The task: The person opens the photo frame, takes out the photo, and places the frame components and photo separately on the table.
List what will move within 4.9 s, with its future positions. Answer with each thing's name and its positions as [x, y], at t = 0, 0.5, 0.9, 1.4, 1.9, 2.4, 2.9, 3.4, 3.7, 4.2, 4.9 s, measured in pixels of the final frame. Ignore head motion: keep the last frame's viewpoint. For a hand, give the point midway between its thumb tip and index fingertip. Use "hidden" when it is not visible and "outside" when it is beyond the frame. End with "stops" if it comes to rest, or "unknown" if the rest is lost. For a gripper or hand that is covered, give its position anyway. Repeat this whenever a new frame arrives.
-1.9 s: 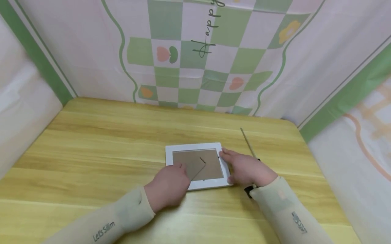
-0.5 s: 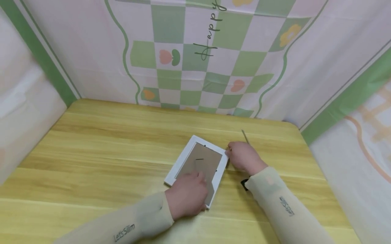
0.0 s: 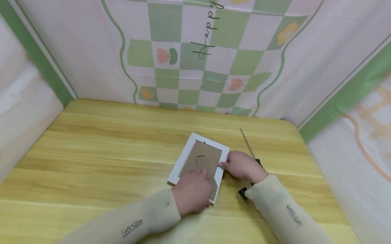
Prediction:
brown backing board with stand: [201, 163] [201, 165] [200, 164] [200, 164] [201, 162] [202, 161] [204, 160] [200, 153] [201, 152] [200, 153] [194, 152]
left hand: [213, 198] [200, 174] [192, 170] unknown
right hand: [232, 166] [229, 163] [228, 162] [229, 163] [230, 162] [227, 160] [229, 156] [225, 152] [226, 150] [221, 150] [221, 147]

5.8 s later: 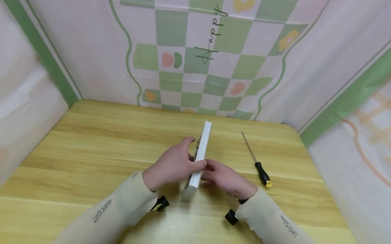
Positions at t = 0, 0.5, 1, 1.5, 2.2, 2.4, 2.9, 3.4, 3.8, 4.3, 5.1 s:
white picture frame: [198, 160] [193, 158] [192, 160] [193, 158] [191, 157] [191, 157] [191, 159] stops
left hand: [207, 150] [205, 147] [200, 146] [191, 142] [183, 147] [181, 148] [178, 155] [179, 155] [180, 154] [180, 155] [178, 159]
right hand: [205, 167] [208, 166] [211, 164] [213, 164] [220, 160] [221, 159] [221, 155] [217, 156] [218, 158] stops

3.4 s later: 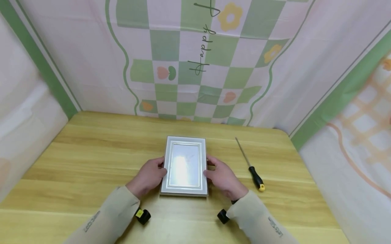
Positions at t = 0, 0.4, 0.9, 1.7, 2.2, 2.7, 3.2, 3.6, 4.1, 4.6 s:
left hand: [176, 162] [177, 161] [177, 162] [175, 166] [176, 167] [177, 169] [176, 189] [173, 191] [177, 187] [176, 184]
right hand: [212, 162] [213, 164] [213, 165] [213, 166] [214, 166] [216, 167] [212, 188] [211, 193] [212, 190] [212, 189]

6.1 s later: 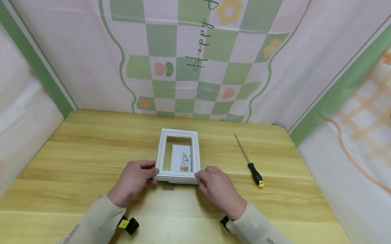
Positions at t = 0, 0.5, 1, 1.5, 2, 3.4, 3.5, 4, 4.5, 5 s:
white picture frame: [178, 155] [163, 147] [137, 139] [126, 135] stops
left hand: [165, 166] [149, 159] [123, 151] [112, 146] [108, 147] [180, 166] stops
right hand: [206, 180] [206, 174] [215, 176] [217, 179] [218, 179] [209, 166] [209, 166] [207, 166] [207, 166] [206, 170]

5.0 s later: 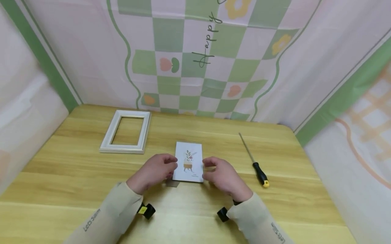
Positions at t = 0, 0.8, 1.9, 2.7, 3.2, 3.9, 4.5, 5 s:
clear cover sheet: [188, 161] [192, 152] [194, 145] [189, 143] [190, 143] [216, 132] stops
left hand: [186, 162] [183, 155] [188, 168] [186, 168] [185, 169] [168, 163] [166, 165] unknown
right hand: [210, 168] [214, 160] [215, 158] [213, 156] [215, 164] [238, 147] [239, 143] [240, 143]

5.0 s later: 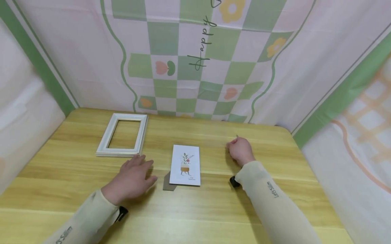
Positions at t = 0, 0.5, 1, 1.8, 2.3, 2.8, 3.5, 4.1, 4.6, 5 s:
photo print of potted flowers: [185, 165] [185, 165] [185, 165] [186, 164] [186, 163] [187, 163] [189, 151] [183, 146] [184, 143] [198, 132]
right hand: [237, 145] [232, 145] [215, 158] [210, 165] [210, 163] [209, 163] [211, 162] [204, 167] [207, 164] [219, 151]

